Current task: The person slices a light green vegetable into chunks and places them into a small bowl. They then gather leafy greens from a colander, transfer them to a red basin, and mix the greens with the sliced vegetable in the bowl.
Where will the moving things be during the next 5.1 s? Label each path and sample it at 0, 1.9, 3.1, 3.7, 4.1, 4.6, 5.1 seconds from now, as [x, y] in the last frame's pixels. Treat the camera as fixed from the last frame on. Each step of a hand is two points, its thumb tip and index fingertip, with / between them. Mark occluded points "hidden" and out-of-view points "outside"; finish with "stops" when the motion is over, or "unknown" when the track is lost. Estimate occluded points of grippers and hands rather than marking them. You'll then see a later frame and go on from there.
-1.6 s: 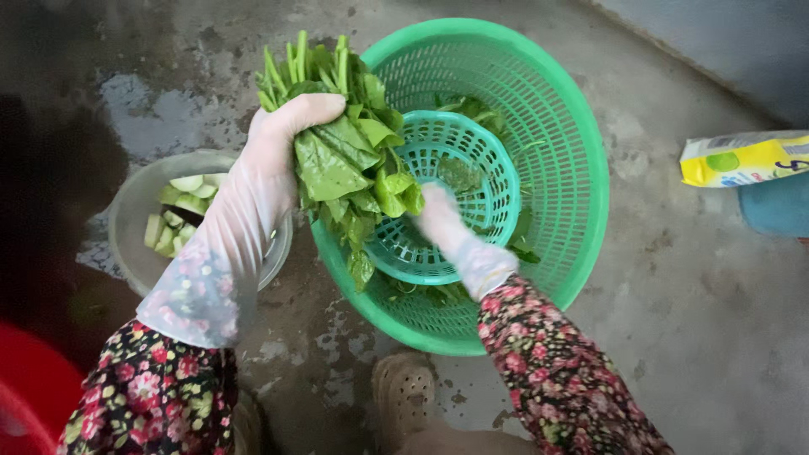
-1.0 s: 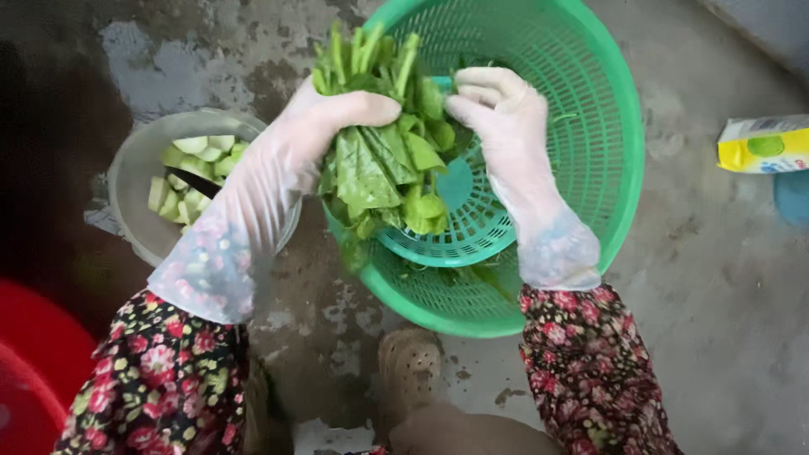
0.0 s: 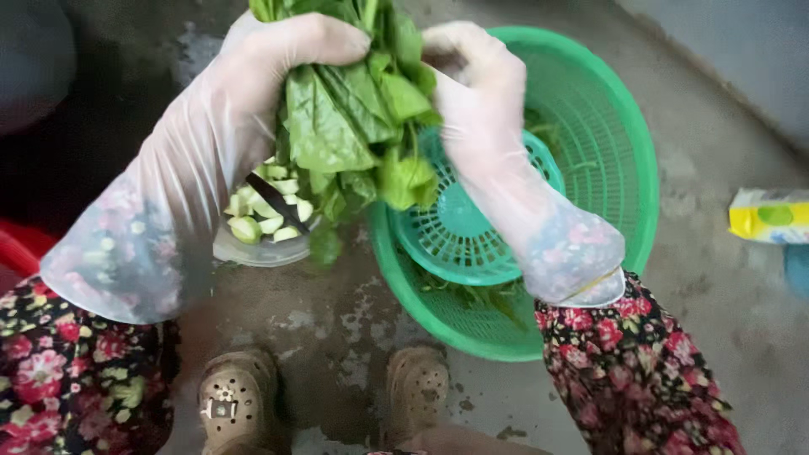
bunch of leafy greens: [348, 101] outside outside [146, 176] [188, 177] [205, 184] [158, 171]
small dark-bladed knife: [278, 202] [278, 202] [274, 166] [317, 160] [293, 167] [299, 153] [285, 178]
left hand: [340, 35]/[364, 17] outside/[145, 449] [36, 233]/outside [237, 183]/[196, 122] [268, 219]/[230, 161] [253, 234]/[234, 123] [213, 195]/[203, 169]
right hand: [419, 65]/[421, 51] outside [246, 172]/[240, 157] [279, 159]/[275, 149] [250, 171]/[253, 153] [240, 164]/[249, 131] [255, 174]/[252, 179]

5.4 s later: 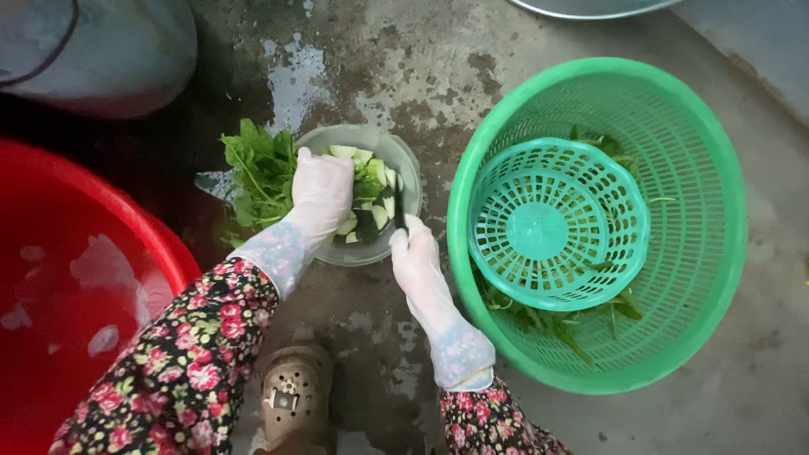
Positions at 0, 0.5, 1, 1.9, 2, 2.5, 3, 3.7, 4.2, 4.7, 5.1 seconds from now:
small dark-bladed knife: [399, 212] [376, 193] [379, 193] [384, 193] [379, 202] [366, 199] [372, 198] [380, 198] [366, 214] [359, 210] [354, 206]
left hand: [336, 179]/[338, 178] [337, 189]/[339, 183] [339, 201]/[341, 186] [332, 213]/[331, 174] [334, 209]/[333, 174] [335, 182]/[332, 184] [335, 191]/[333, 188] [341, 221]/[348, 180] [333, 200]/[329, 178] [336, 188]/[333, 183] [338, 205]/[330, 189]
right hand: [395, 221]/[391, 217] [383, 213]/[382, 217] [374, 210]/[372, 217] [388, 215]/[388, 205] [387, 226]/[389, 220] [368, 213]/[369, 219] [368, 215]/[368, 217] [386, 220]/[385, 217] [376, 242]/[379, 238] [370, 225]/[369, 234] [367, 227]/[366, 233]

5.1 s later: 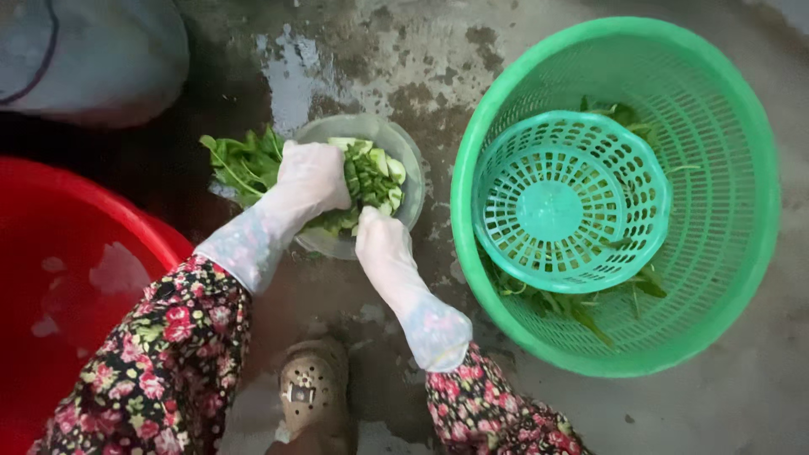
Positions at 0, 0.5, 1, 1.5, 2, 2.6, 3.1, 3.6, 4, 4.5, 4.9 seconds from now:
bunch of leafy greens: [278, 174] [282, 196] [296, 200] [303, 206] [302, 212] [299, 205] [348, 167] [353, 187] [343, 201] [345, 208] [317, 190]
small dark-bladed knife: [355, 202] [358, 199] [364, 213] [358, 201] [361, 201] [373, 164] [388, 121] [397, 142] [378, 157] [379, 163] [385, 192]
left hand: [337, 202]/[329, 186] [341, 217]/[331, 189] [336, 207]/[332, 175] [338, 219]/[341, 190] [335, 228]/[349, 200] [326, 220]/[339, 181] [372, 187]/[360, 103] [374, 227]/[339, 93] [363, 230]/[361, 172] [361, 212]/[363, 177] [344, 194]/[335, 161]
right hand: [367, 222]/[368, 228] [363, 218]/[362, 214] [366, 230]/[363, 217] [360, 214]/[360, 196] [362, 213]/[364, 206] [365, 201]/[368, 214] [339, 169]/[353, 122] [349, 184]/[359, 147] [333, 208]/[347, 154] [342, 199]/[349, 162] [394, 216]/[397, 207]

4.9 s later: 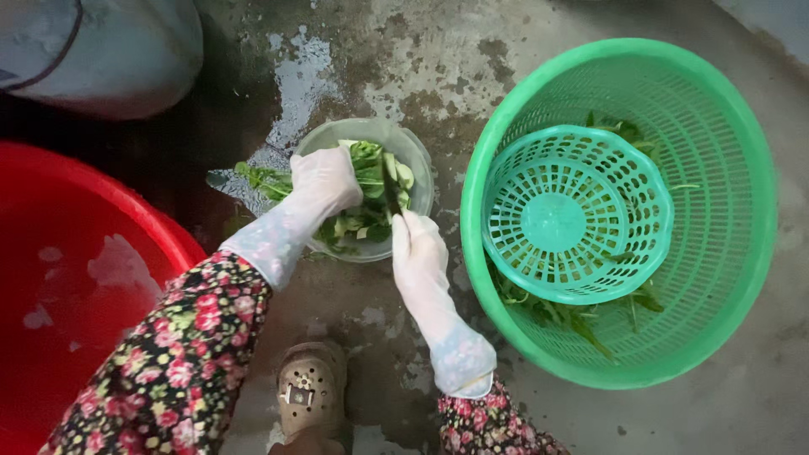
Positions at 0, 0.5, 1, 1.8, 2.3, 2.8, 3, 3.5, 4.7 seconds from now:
bunch of leafy greens: [322, 190] [312, 189] [314, 195] [308, 191] [316, 179] [314, 181] [313, 180] [306, 180] [324, 193]
left hand: [349, 195]/[341, 162] [346, 188]/[347, 180] [352, 209]/[340, 187] [345, 204]/[340, 183] [350, 185]/[357, 178] [355, 187]/[353, 185] [352, 188]/[352, 188] [345, 195]/[348, 178] [355, 178]/[355, 180]
right hand: [400, 221]/[402, 212] [386, 214]/[388, 224] [379, 212]/[382, 221] [383, 214]/[382, 221] [408, 206]/[413, 207] [396, 208]/[396, 214] stops

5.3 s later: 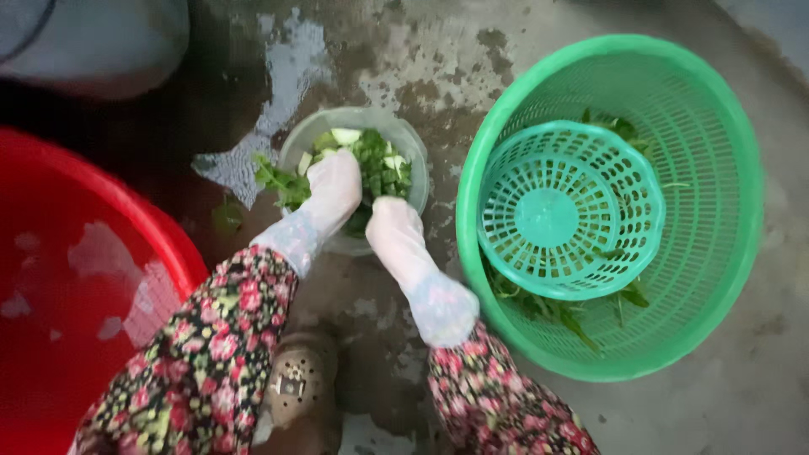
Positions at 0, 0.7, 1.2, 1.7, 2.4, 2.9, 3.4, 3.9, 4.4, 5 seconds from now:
bunch of leafy greens: [313, 183] [313, 195] [319, 188] [325, 205] [314, 207] [313, 179] [314, 185] [312, 187] [316, 184] [333, 184]
small dark-bladed knife: [369, 196] [364, 194] [360, 192] [385, 191] [389, 191] [402, 177] [381, 203] [377, 198] [374, 193] [421, 169]
left hand: [344, 174]/[344, 175] [345, 183]/[345, 178] [342, 183]/[332, 162] [353, 220]/[348, 203] [341, 218]/[339, 200] [343, 189]/[352, 169] [347, 181]/[348, 180] [349, 182]/[351, 182] [337, 183]/[341, 177] [359, 199]/[352, 163]
right hand: [378, 218]/[375, 217] [375, 224]/[374, 221] [386, 219]/[384, 220] [403, 204]/[403, 209] [405, 204]/[406, 209] [409, 199]/[412, 206] [390, 208]/[393, 217] [383, 205]/[382, 211] [385, 207]/[383, 214] [416, 192]/[415, 181]

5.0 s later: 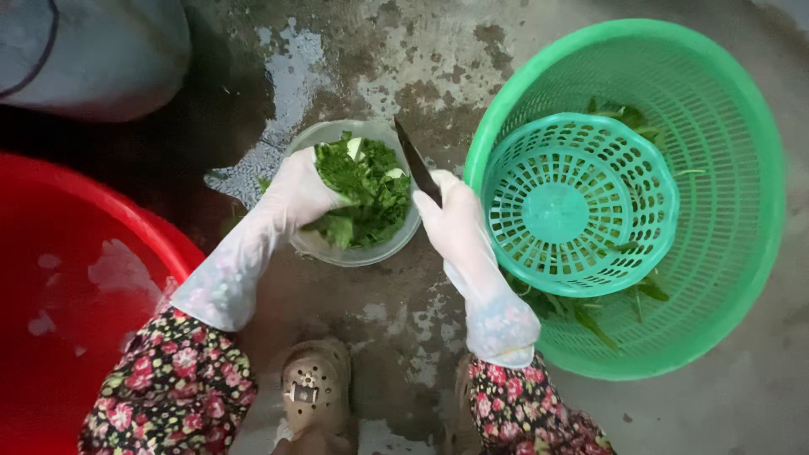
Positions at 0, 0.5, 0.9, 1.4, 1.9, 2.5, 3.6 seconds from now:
bunch of leafy greens: [331, 187] [352, 191] [342, 175] [300, 150] [338, 198] [334, 202] [322, 177]
small dark-bladed knife: [418, 171] [366, 128] [358, 106] [386, 158] [404, 193] [368, 205] [391, 200]
left hand: [357, 201]/[350, 166] [372, 219]/[358, 99] [368, 204]/[367, 159] [328, 177]/[324, 151] [344, 206]/[342, 188] [346, 189]/[346, 189] [342, 181]/[333, 141]
right hand: [413, 194]/[413, 183] [347, 174]/[347, 158] [335, 161]/[334, 140] [411, 216]/[417, 221] [416, 216]/[415, 214] [379, 215]/[379, 221] [416, 217]/[414, 227]

